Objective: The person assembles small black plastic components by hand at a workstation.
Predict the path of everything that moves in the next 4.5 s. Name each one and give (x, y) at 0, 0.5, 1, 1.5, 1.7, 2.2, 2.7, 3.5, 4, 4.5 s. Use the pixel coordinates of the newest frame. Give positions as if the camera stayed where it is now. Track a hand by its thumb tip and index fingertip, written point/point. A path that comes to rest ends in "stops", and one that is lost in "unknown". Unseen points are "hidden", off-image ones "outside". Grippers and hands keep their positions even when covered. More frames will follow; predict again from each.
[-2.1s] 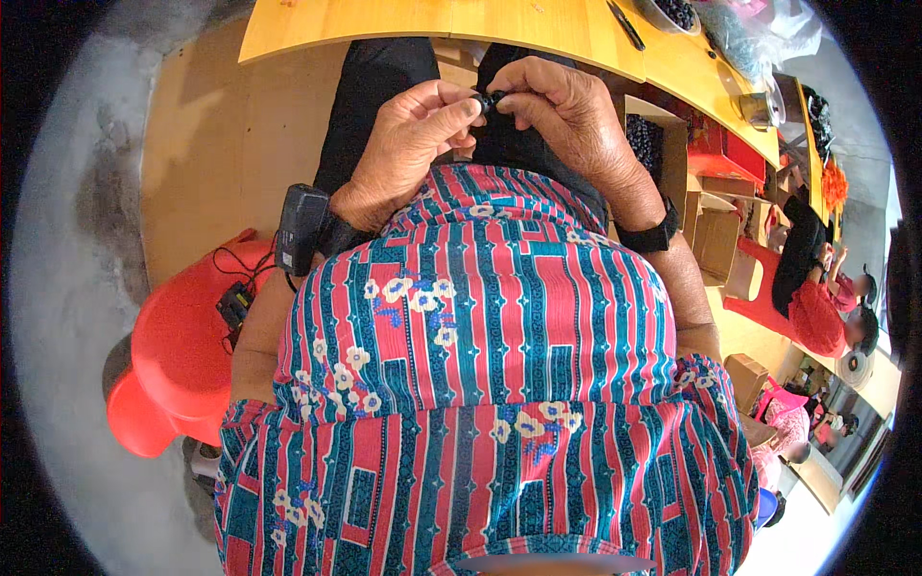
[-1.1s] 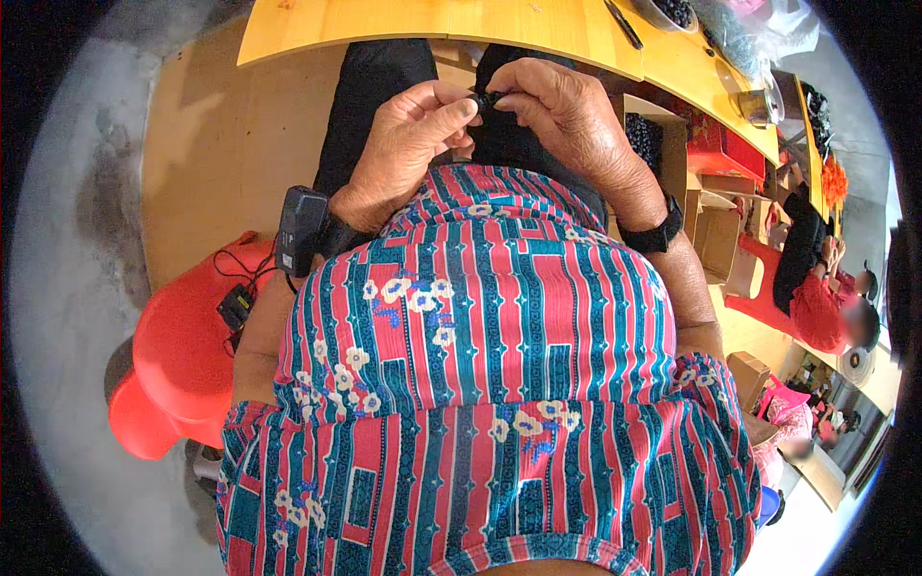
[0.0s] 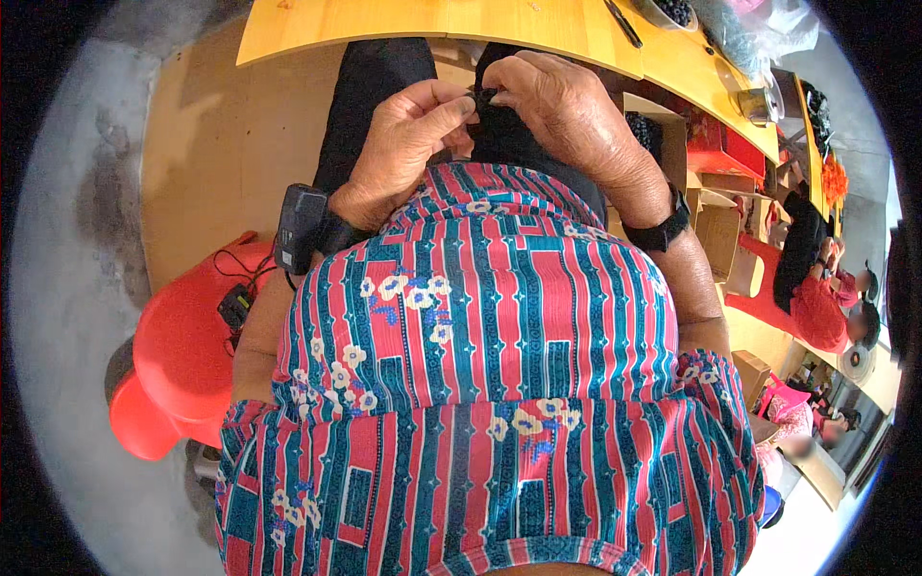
right hand: (507, 101)/(499, 79) (498, 99)/(493, 82) (495, 94)/(482, 93) (497, 92)/(483, 90) (501, 90)/(487, 88) (497, 93)/(483, 90) (493, 95)/(483, 90) (485, 94)/(481, 89) (485, 103)/(486, 87) (490, 108)/(491, 90)

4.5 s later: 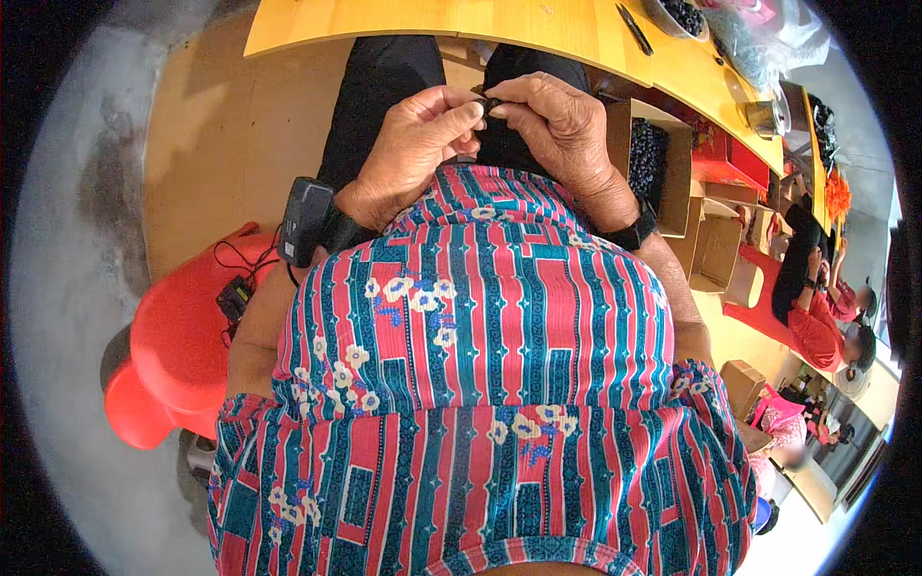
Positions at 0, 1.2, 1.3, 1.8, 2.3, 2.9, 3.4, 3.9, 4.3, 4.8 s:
left hand: (471, 109)/(479, 105) (470, 113)/(478, 108) (469, 112)/(477, 108) (473, 110)/(477, 108) (465, 113)/(476, 111) (479, 126)/(485, 117) (476, 119)/(479, 108) (470, 110)/(478, 108) stops
right hand: (500, 111)/(501, 94) (498, 115)/(495, 106) (495, 114)/(493, 104) (498, 113)/(497, 105) (496, 117)/(496, 110) (508, 119)/(501, 119) (502, 113)/(494, 112) (499, 107)/(491, 106) stops

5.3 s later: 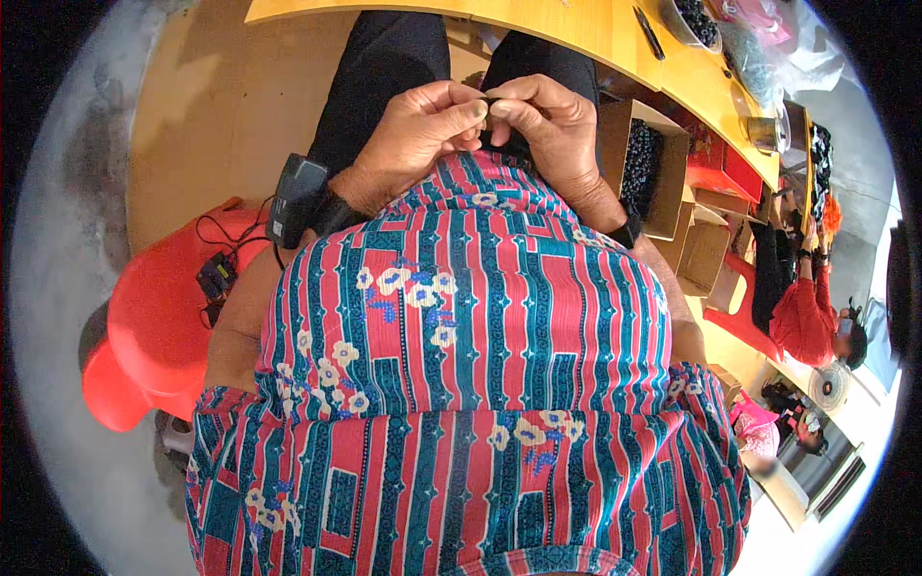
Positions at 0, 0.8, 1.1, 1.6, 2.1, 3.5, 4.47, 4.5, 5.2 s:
left hand: (478, 105)/(484, 108) (489, 107)/(492, 89) (483, 104)/(486, 88) (481, 104)/(486, 84) (465, 87)/(485, 77) (484, 116)/(493, 84) (486, 109)/(486, 95) stops
right hand: (498, 106)/(493, 102) (515, 92)/(488, 108) (511, 88)/(484, 109) (508, 90)/(484, 107) (473, 121)/(474, 90) (497, 115)/(486, 98) (501, 92)/(500, 98) stops

